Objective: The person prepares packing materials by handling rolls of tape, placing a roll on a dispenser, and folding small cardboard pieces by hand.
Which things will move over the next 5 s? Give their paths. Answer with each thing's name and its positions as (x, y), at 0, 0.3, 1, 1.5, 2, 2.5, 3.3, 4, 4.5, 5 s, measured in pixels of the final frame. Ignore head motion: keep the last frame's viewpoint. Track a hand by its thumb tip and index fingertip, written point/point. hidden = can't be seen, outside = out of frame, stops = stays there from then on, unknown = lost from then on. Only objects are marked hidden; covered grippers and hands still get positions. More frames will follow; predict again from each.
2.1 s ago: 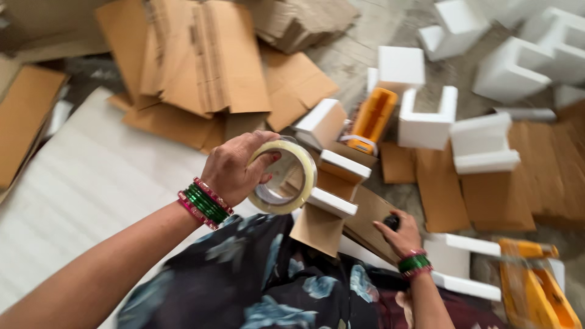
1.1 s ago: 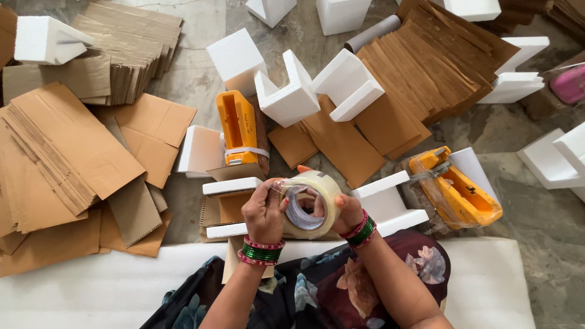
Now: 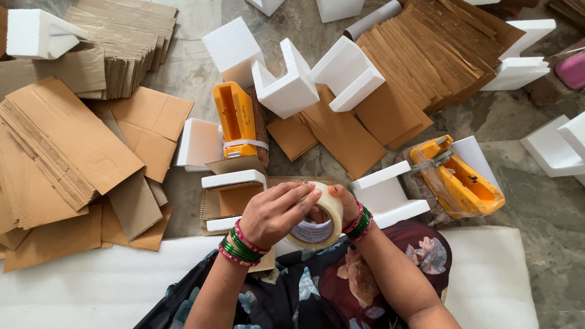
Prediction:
clear tape roll with black end tab: (314, 215) (313, 216) (309, 223) (308, 217) (310, 214) (313, 211) (328, 178) (336, 175) stops
clear tape roll: (312, 219) (310, 220) (307, 227) (305, 222) (304, 219) (306, 218) (325, 178) stops
clear plastic wrapper: (313, 217) (311, 217) (308, 225) (306, 219) (307, 216) (310, 213) (327, 170) (323, 173) stops
left hand: (309, 210)/(318, 189) (294, 214)/(301, 194) (296, 196)/(294, 196) (296, 186)/(296, 186) (303, 184)/(307, 179) (302, 190)/(311, 181) (333, 214)/(326, 189) (337, 211)/(328, 203) (339, 210)/(324, 201) (337, 206)/(332, 206)
right hand: (334, 184)/(304, 192) (328, 187)/(296, 195) (319, 193)/(294, 204) (322, 193)/(296, 193) (324, 201)/(298, 193) (329, 200)/(297, 187) (363, 166)/(323, 156) (356, 175)/(336, 145) (346, 181)/(335, 142) (346, 186)/(336, 144)

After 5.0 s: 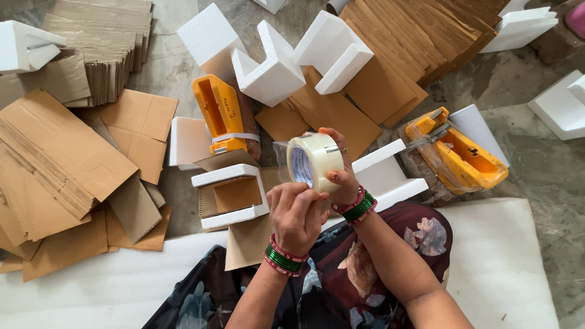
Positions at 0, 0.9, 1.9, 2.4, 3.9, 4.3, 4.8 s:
clear tape roll with black end tab: (321, 163) (322, 162) (300, 187) (296, 182) (290, 185) (273, 175) (198, 184)
clear tape roll: (306, 164) (307, 161) (294, 182) (293, 176) (295, 196) (278, 188) (210, 200)
clear plastic wrapper: (306, 162) (307, 158) (293, 179) (292, 172) (296, 184) (318, 157) (276, 184)
left hand: (323, 195)/(317, 196) (310, 190)/(305, 185) (288, 190)/(287, 185) (289, 194)/(289, 186) (271, 172)/(276, 177) (240, 176)/(242, 171) (158, 226)/(152, 206)
right hand: (332, 173)/(322, 129) (319, 183)/(335, 133) (299, 183)/(294, 164) (298, 187)/(299, 182) (299, 178)/(300, 173) (358, 141)/(358, 138) (312, 175)/(313, 170)

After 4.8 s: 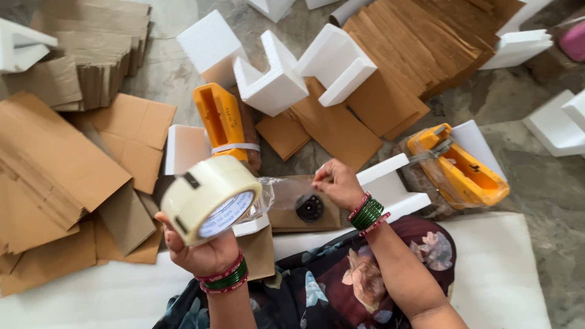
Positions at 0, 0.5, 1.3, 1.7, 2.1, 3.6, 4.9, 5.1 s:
clear tape roll with black end tab: (207, 192) (282, 180) (386, 126) (373, 130) (374, 131) (376, 152) (347, 156) (343, 158)
clear tape roll: (219, 208) (278, 190) (378, 120) (359, 122) (355, 127) (303, 187) (379, 139) (379, 139)
black plastic dispenser hub: (309, 207) (309, 207) (309, 207) (309, 207) (309, 207) hidden (326, 170) (339, 166)
clear plastic wrapper: (283, 192) (296, 224) (356, 231) (301, 171) outside hidden hidden hidden
left hand: (167, 234)/(160, 214) (268, 202)/(267, 181) (354, 254)/(348, 228) (299, 180)/(291, 169) (540, 308)/(571, 280) (291, 202)/(287, 158) (351, 183)/(310, 148) (365, 180)/(324, 144)
right hand: (317, 183)/(318, 178) (313, 208)/(302, 167) (423, 134)/(395, 124) (404, 130)/(376, 118) (410, 135)/(375, 118) (429, 145)/(378, 115) (375, 152)/(344, 122) (368, 152)/(336, 125)

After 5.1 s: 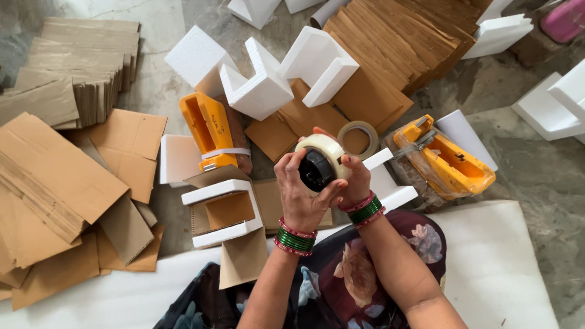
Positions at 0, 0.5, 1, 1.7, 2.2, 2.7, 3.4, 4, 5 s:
clear tape roll with black end tab: (323, 162) (322, 164) (328, 166) (326, 171) (320, 171) (321, 169) (317, 168) (337, 155) (334, 159)
black plastic dispenser hub: (314, 170) (315, 171) (323, 174) (320, 177) (317, 177) (319, 175) (315, 174) (335, 161) (333, 159)
left hand: (346, 182)/(303, 150) (348, 182)/(302, 153) (354, 190)/(311, 156) (301, 169)/(290, 145) (284, 149)/(299, 142) (290, 144)/(301, 140) (283, 146)/(294, 139) (356, 168)/(321, 125) (372, 283)/(435, 295)
right hand: (346, 155)/(316, 131) (345, 159)/(313, 136) (355, 167)/(325, 138) (353, 172)/(320, 140) (347, 166)/(316, 141) (346, 164)/(317, 140) (340, 164)/(310, 137) (384, 149)/(321, 131) (387, 147)/(327, 125)

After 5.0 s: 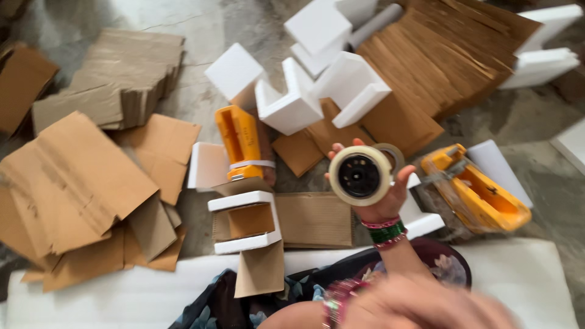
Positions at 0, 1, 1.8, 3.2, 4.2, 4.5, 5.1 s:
clear tape roll with black end tab: (360, 175) (357, 179) (364, 172) (347, 180) (215, 136) (222, 133) (220, 135)
black plastic dispenser hub: (358, 175) (356, 179) (363, 172) (343, 180) (221, 135) (228, 131) (227, 133)
left hand: (400, 310)/outside (436, 216)/(418, 189) (435, 295)/(427, 273) (372, 218)/(322, 167) (229, 137)/(221, 136) (237, 137)/(224, 138) (229, 145)/(222, 140)
right hand: (416, 168)/(356, 140) (411, 170)/(353, 144) (413, 163)/(364, 137) (397, 169)/(349, 144) (353, 166)/(325, 166) (355, 163)/(329, 162) (361, 163)/(335, 161)

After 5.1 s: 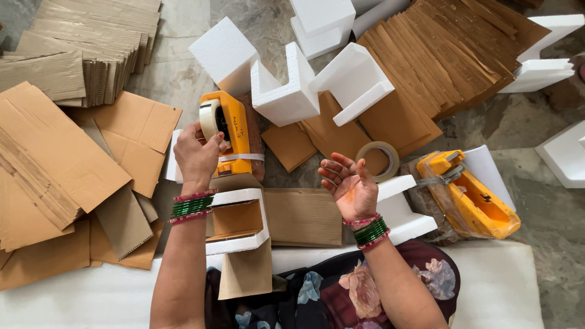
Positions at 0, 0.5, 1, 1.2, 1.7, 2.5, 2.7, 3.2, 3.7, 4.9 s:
clear tape roll with black end tab: (213, 122) (212, 121) (213, 122) (215, 123) (219, 129) (215, 121) (214, 120) (327, 202) (342, 211) (331, 206)
black plastic dispenser hub: (220, 120) (219, 120) (220, 122) (222, 123) (227, 129) (223, 120) (223, 118) (318, 201) (334, 207) (321, 198)
left hand: (221, 133)/(212, 126) (219, 133)/(209, 128) (224, 142)/(207, 116) (227, 133)/(209, 114) (195, 117)/(164, 91) (227, 130)/(217, 133) (227, 128)/(212, 127) (344, 233)/(321, 218) (356, 245)/(337, 230) (345, 239)/(322, 201)
right hand: (365, 160)/(335, 156) (368, 160)/(339, 155) (366, 160)/(338, 155) (364, 160)/(338, 157) (362, 159)/(340, 157) (356, 160)/(336, 159) (356, 160)/(336, 160) (349, 182)/(314, 162) (363, 202)/(331, 169) (346, 179)/(318, 176)

